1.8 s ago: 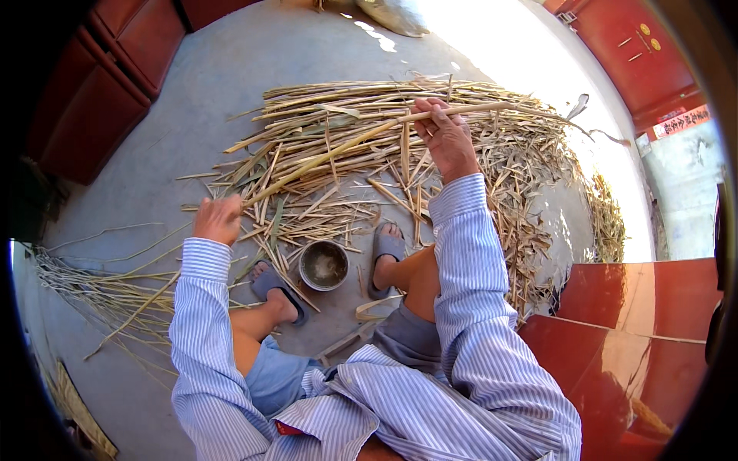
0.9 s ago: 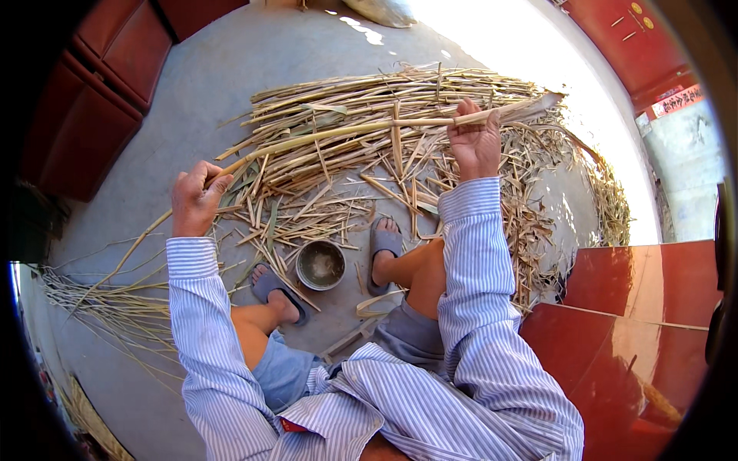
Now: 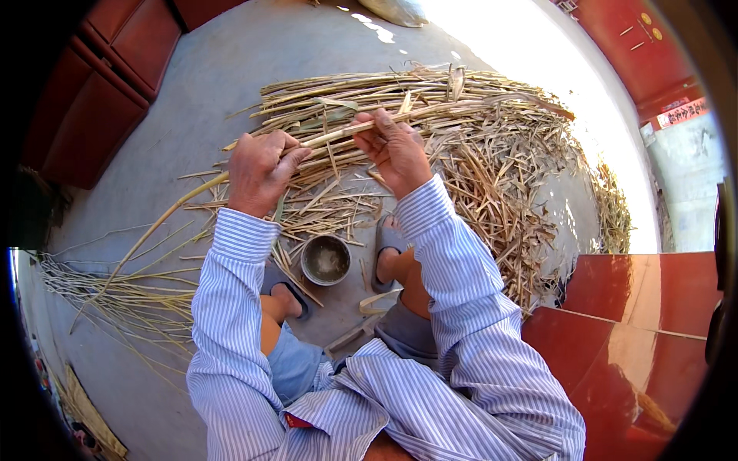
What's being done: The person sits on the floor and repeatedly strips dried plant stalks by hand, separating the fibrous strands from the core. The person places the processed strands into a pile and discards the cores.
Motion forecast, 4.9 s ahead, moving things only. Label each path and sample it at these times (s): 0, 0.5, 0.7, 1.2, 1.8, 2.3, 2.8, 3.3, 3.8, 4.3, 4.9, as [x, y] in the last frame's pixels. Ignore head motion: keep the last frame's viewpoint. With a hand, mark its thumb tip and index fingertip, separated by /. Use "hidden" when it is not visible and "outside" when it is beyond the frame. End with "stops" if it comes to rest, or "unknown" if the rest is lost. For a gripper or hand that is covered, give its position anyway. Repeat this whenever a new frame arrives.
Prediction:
thin yellow plant stalk: [314, 143] [286, 143] [293, 154] [244, 172] [297, 140] [284, 148] [261, 171] [183, 169] [145, 195] [143, 221] hidden
left hand: [304, 150]/[288, 151] [276, 154]/[262, 153] [286, 163]/[272, 160] [328, 142]/[314, 143] [298, 145]/[285, 146] [283, 156]/[268, 157] [261, 180]/[251, 179] [239, 170]/[236, 169] [196, 193]/[191, 195] [238, 229]/[234, 229] [250, 253]/[242, 230]
right hand: [390, 108]/[378, 113] [425, 102]/[416, 101] [428, 101]/[419, 106] [397, 104]/[390, 110] [426, 108]/[414, 105] [493, 122]/[483, 123] [432, 115]/[426, 122] [444, 144]/[439, 148] [358, 174]/[352, 179] [249, 250]/[246, 254] [333, 237]/[336, 223]

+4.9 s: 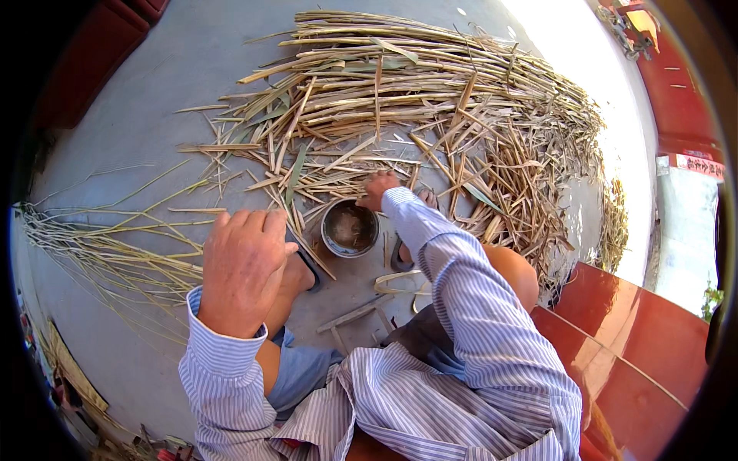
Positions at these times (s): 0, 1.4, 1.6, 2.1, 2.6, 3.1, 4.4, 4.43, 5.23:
long thick yellow plant stalk: hidden [427, 114] [457, 124] [440, 108] [447, 102] [429, 101] [258, 106] [260, 104] [316, 114]
left hand: [287, 250]/[278, 217] [368, 129]/[347, 112] [406, 142]/[380, 136] [398, 126]/[374, 119] [487, 117]/[478, 63] [396, 113]/[363, 108] [404, 119]/[381, 105] [405, 119]/[381, 105] [163, 164]/[135, 193]
right hand: [359, 203]/[363, 186] [398, 104]/[386, 111] [430, 110]/[415, 114] [464, 95]/[454, 97] [433, 94]/[419, 97] [505, 93]/[489, 88] [494, 95]/[484, 95] stops

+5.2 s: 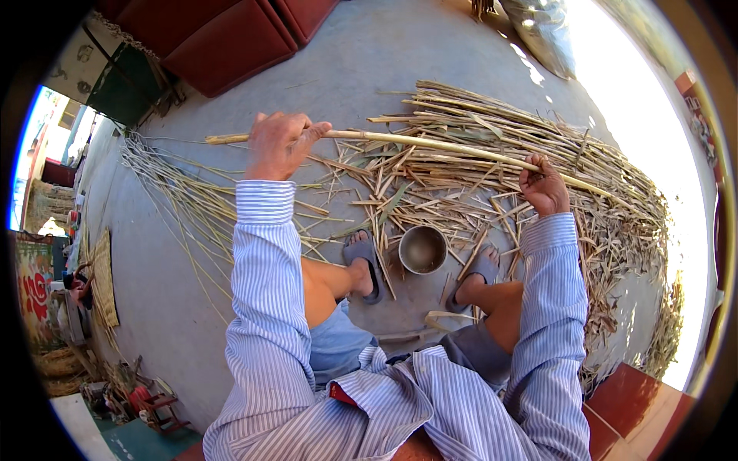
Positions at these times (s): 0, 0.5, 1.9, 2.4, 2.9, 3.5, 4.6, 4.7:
long thick yellow plant stalk: [421, 142] [442, 146] [482, 145] [490, 144] [472, 155] [456, 150] [448, 143] [434, 146]
left hand: [333, 128]/[302, 139] [388, 81]/[356, 76] [475, 141]/[439, 144] [472, 142]/[443, 135] [393, 147]/[380, 138] [419, 149]/[396, 144] [426, 145]/[407, 137] [417, 150]/[396, 142]
right hand: [544, 156]/[537, 155] [524, 158]/[517, 158] [503, 149]/[492, 148] [491, 177]/[497, 181] [581, 179]/[574, 183] [560, 161]/[563, 172] [592, 173]/[585, 169] [585, 177]/[579, 172]

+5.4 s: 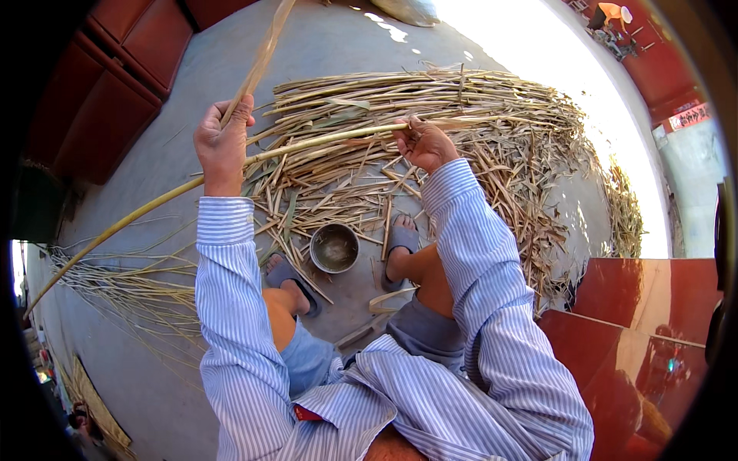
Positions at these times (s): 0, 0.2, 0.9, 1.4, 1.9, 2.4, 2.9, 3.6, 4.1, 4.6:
long thick yellow plant stalk: [274, 153] [301, 146] [324, 146] [330, 138] [328, 137] [318, 145] [298, 136] [285, 145] [304, 148] [317, 143]
left hand: [250, 97]/[247, 108] [298, 110]/[272, 101] [334, 148]/[312, 150] [336, 138]/[312, 143] [334, 140]/[309, 146] [323, 146]/[297, 153] [305, 143]/[284, 145] [255, 162]/[234, 171] [303, 152]/[283, 153] [316, 145]/[292, 152]
right hand: [415, 116]/[400, 120] [400, 116]/[391, 121] [418, 108]/[407, 114] [413, 107]/[405, 113] [379, 134]/[386, 143] [435, 108]/[424, 109] [423, 111]/[420, 117] [447, 109]/[441, 112] [406, 122]/[401, 136] [336, 154]/[349, 163]

